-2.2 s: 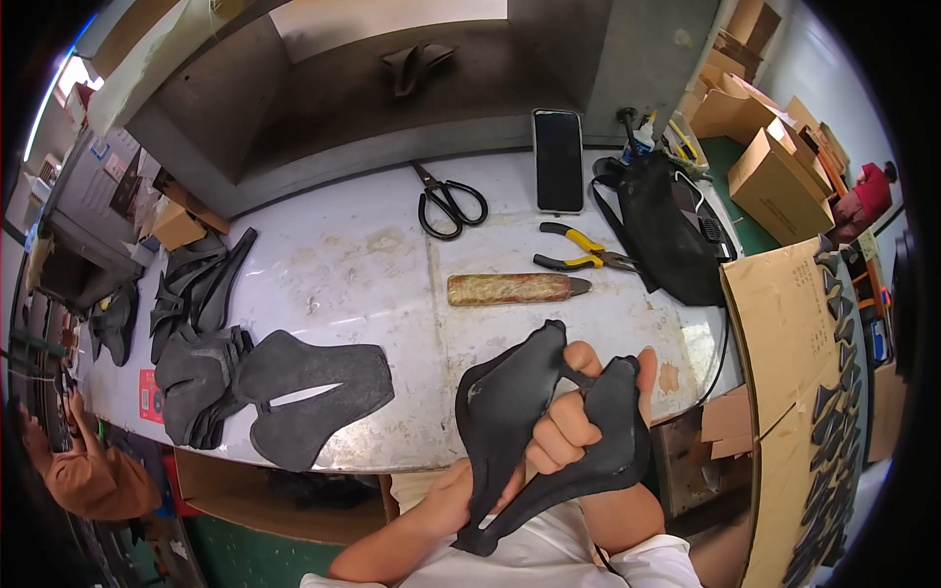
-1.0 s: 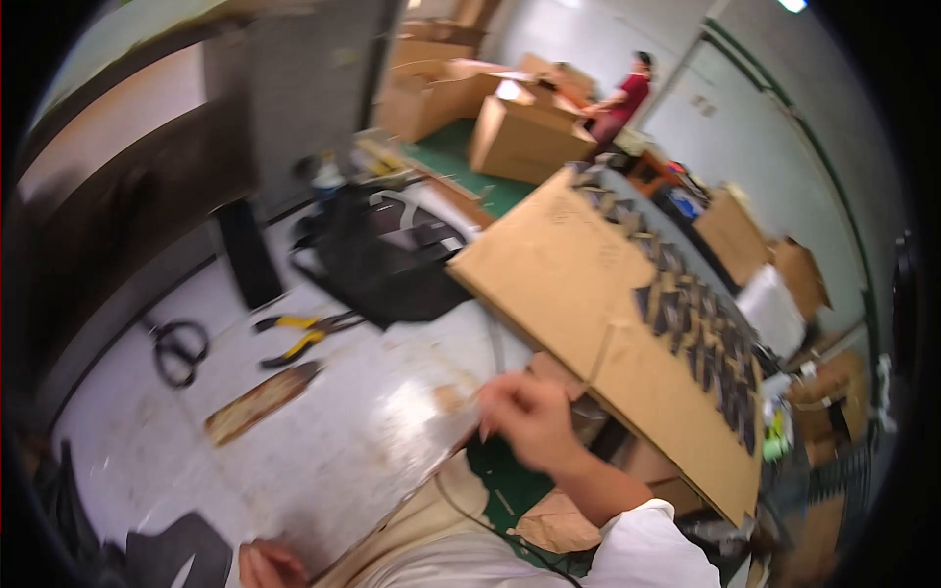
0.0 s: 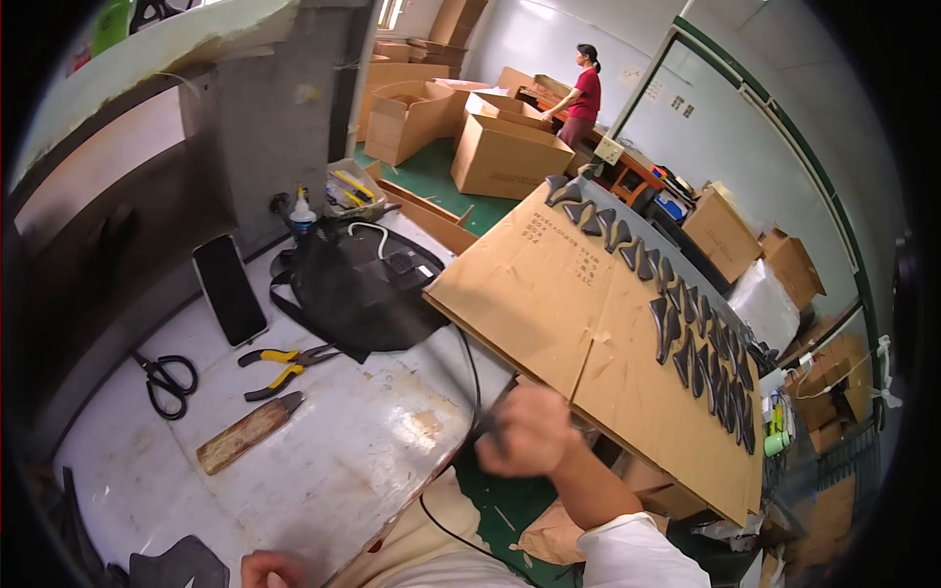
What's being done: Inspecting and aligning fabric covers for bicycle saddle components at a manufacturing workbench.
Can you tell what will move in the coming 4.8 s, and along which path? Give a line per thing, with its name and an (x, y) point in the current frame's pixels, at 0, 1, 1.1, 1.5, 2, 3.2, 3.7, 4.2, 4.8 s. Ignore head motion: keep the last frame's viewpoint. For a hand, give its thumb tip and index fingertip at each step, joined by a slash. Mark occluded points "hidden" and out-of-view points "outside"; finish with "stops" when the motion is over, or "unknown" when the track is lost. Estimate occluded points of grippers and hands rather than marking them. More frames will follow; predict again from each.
black split saddle shell: (459, 390) (284, 543) stops
black and gray slotted fabric cover: (179, 570) (179, 570) (179, 570) (179, 570) (179, 570) (187, 585) hidden hidden outside
left hand: (258, 556)/(271, 554) (273, 578)/(249, 562) (233, 581)/(217, 575) (225, 582)/(216, 578) outside/(217, 583) outside/(211, 586) unknown
right hand: (497, 430)/(516, 437) outside outside outside outside outside outside outside outside/(471, 587)

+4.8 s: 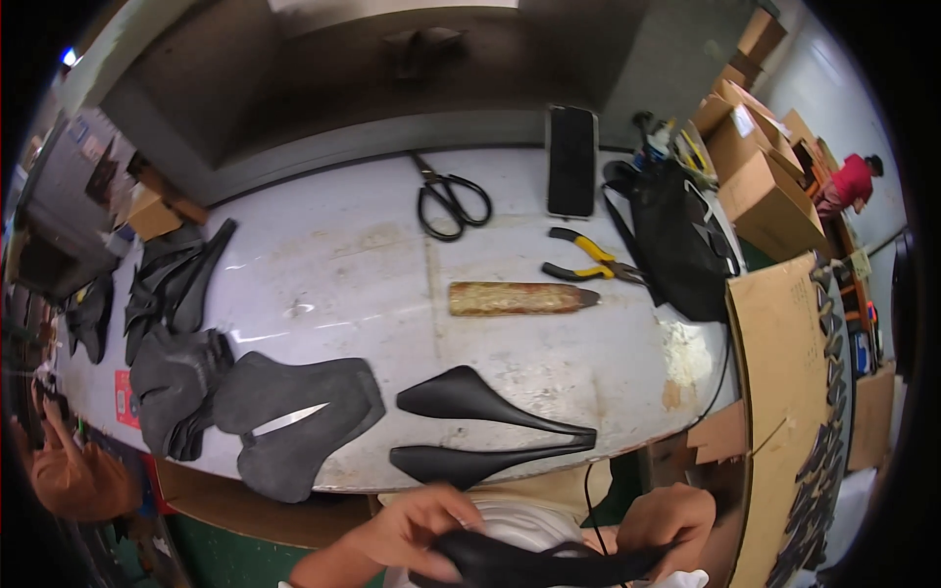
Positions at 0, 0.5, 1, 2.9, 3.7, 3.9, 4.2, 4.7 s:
black split saddle shell: (482, 426) hidden hidden (560, 486) (647, 471) (649, 468) (654, 461) (653, 494)
black and gray slotted fabric cover: (537, 563) (490, 456) (475, 447) (496, 521) (676, 494) (678, 499) (668, 482) (654, 521)
left hand: (445, 564)/(475, 501) (454, 507)/(433, 446) (425, 486)/(408, 392) (401, 469)/(396, 453) (493, 506)/(509, 499) (499, 511)/(515, 503) (491, 515)/(505, 507) (510, 540)/(513, 527)
right hand: outside/(649, 559) (611, 458)/(626, 463) (588, 445)/(599, 448) (616, 506)/(628, 476) (547, 513)/(558, 491) (531, 525)/(533, 516) (540, 536)/(535, 506) (536, 536)/(555, 524)

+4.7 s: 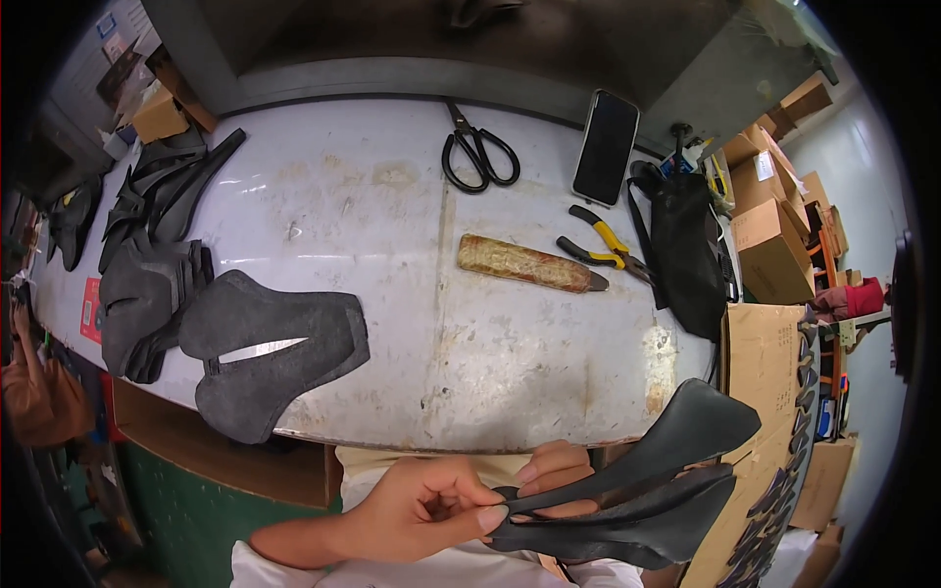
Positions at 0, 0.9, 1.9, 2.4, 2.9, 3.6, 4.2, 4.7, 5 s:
black split saddle shell: (640, 488) (601, 479) (548, 457) (558, 451) (529, 484) (503, 499) (505, 516) (527, 514) (533, 483)
black and gray slotted fabric cover: (632, 517) (611, 480) (557, 472) (568, 443) (565, 499) (507, 545) (499, 560) (527, 552) (568, 519)
left hand: (488, 517)/(492, 503) (462, 509)/(496, 476) (508, 431)/(476, 352) (501, 444)/(470, 367) (486, 477)/(492, 395) (466, 516)/(489, 424) (504, 523)/(530, 483) (506, 528)/(535, 488) (502, 505)/(525, 436)
right hand: (511, 517)/(535, 506) (559, 497)/(555, 493) (563, 488)/(518, 485) (513, 476)/(488, 464) (556, 474)/(547, 467) (523, 498)/(536, 485) (519, 541)/(541, 520) (520, 542)/(561, 489) (502, 510)/(605, 400)

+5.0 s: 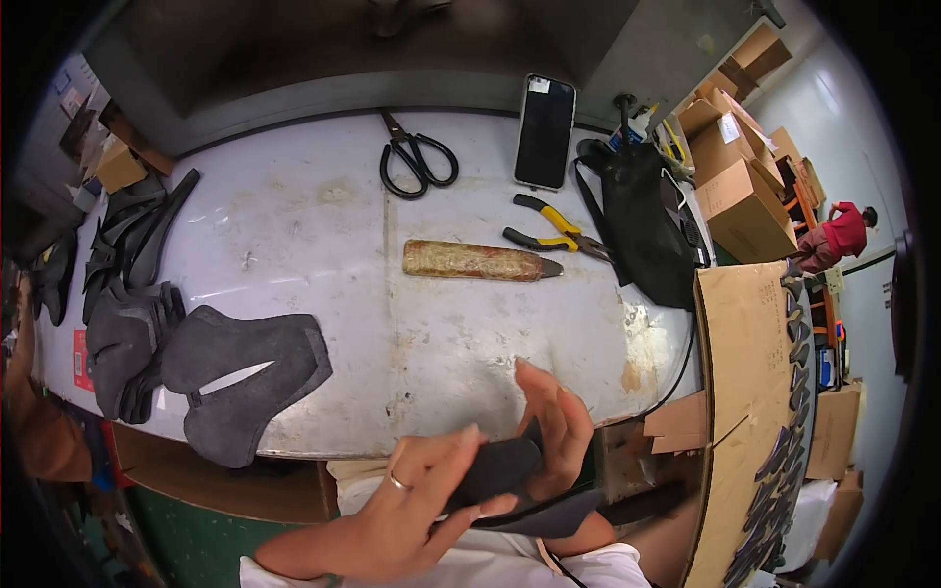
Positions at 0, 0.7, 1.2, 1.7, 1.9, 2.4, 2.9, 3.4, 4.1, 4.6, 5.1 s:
black split saddle shell: (503, 482) (482, 464) (503, 490) (489, 513) (497, 523) (481, 536) (495, 541) (510, 513) (515, 514) (524, 490) (523, 494)
black and gray slotted fabric cover: (544, 517) (487, 497) (502, 507) (493, 529) (511, 538) (494, 546) (502, 550) (510, 533) (512, 533) (551, 505) (547, 510)
left hand: (478, 506)/(482, 436) (451, 488)/(405, 417) (403, 485)/(395, 435) (465, 521)/(484, 425) (470, 538)/(509, 484) (466, 543)/(507, 496) (481, 536)/(523, 499) (463, 534)/(499, 479) (469, 535)/(503, 478) (462, 515)/(481, 454) (465, 526)/(489, 474)
right hand: (478, 511)/(571, 390) (522, 506)/(511, 494) (558, 429)/(511, 407) (523, 490)/(505, 488) (553, 499)/(523, 499) (535, 511)/(513, 508) (500, 510)/(508, 493) (492, 516)/(495, 499) (504, 511)/(497, 487) (489, 531)/(442, 488) (508, 516)/(466, 501)

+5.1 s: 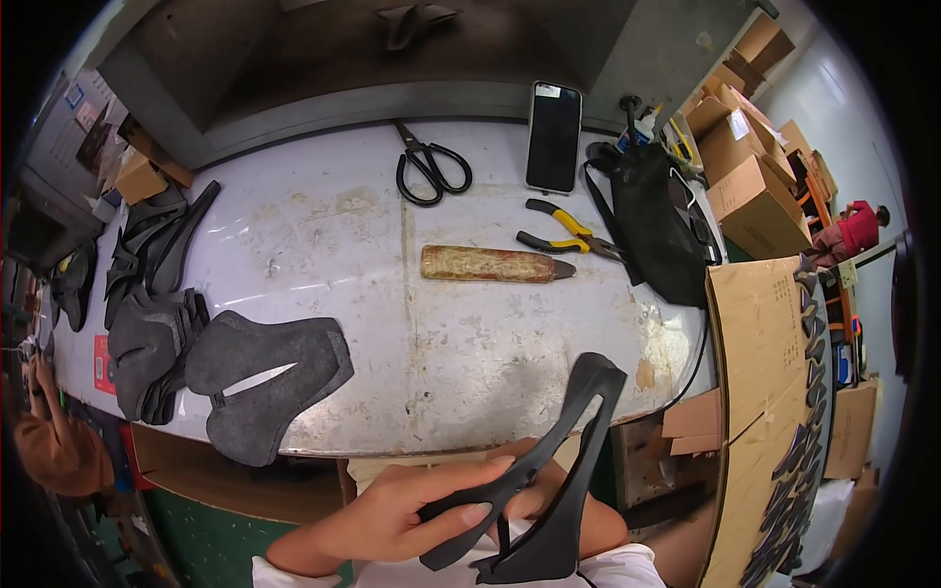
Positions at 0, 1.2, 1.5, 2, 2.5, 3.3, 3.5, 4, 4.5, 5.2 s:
black split saddle shell: (532, 485) (514, 405) (467, 375) (445, 355) (435, 347) (485, 386) (461, 396) (350, 367) (356, 350) hidden
black and gray slotted fabric cover: (556, 500) (514, 383) (471, 360) (444, 345) (435, 337) (506, 371) (487, 379) (393, 437) (402, 437) (375, 461)
left hand: (477, 516)/(500, 465) (475, 476)/(423, 387) (451, 444)/(392, 383) (439, 443)/(378, 399) (434, 420)/(386, 374) (443, 454)/(398, 417) (432, 436)/(401, 380) (463, 491)/(451, 416) (463, 484)/(466, 415) (449, 513)/(461, 469)
right hand: (518, 505)/(478, 493) (491, 445)/(470, 451) (502, 474)/(494, 517) (486, 474)/(464, 500) (470, 579)/(466, 454) (503, 499)/(560, 498) (470, 529)/(499, 528) (464, 439)/(483, 430) (467, 438)/(484, 441) (457, 447)/(462, 467)

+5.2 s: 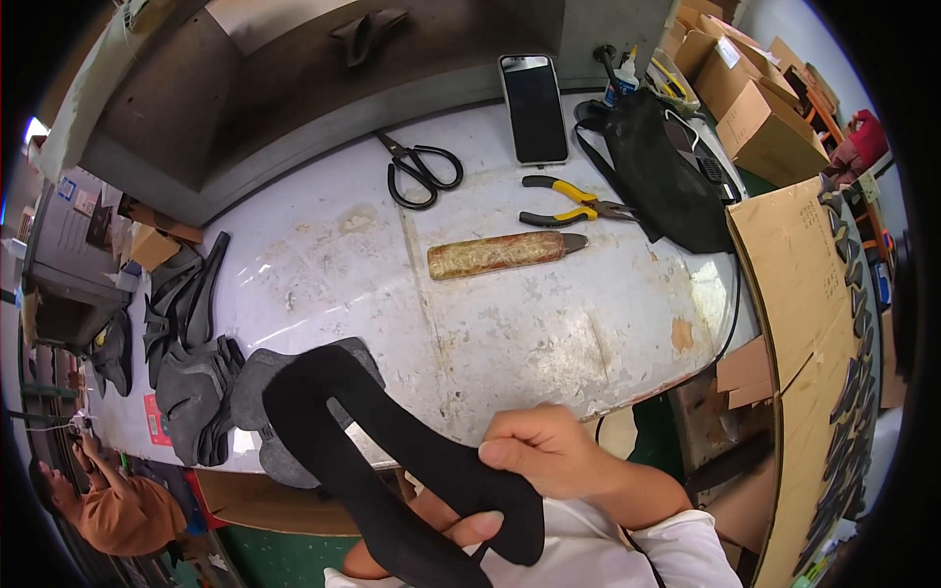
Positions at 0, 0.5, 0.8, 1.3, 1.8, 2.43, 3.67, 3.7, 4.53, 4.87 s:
black and gray slotted fabric cover: (409, 470) (472, 457) (473, 472) (399, 496) (396, 489) (437, 477) (459, 492) (456, 489) (463, 452) (354, 390)
left hand: (487, 512)/(498, 466) (505, 519)/(482, 430) (513, 555)/(537, 510) (421, 431)/(446, 421) (350, 424)/(462, 413) (380, 408)/(463, 406) (472, 469)/(497, 442) (471, 464)/(497, 438) (439, 543)/(502, 483) (459, 441)/(455, 403)
right hand: (483, 447)/(495, 465) (501, 452)/(535, 455) (500, 476)/(503, 488) (555, 448)/(504, 462) (480, 455)/(501, 459) (503, 403)/(497, 415) (489, 416)/(491, 442) (496, 412)/(496, 437) (539, 495)/(512, 500) (539, 437)/(531, 403)

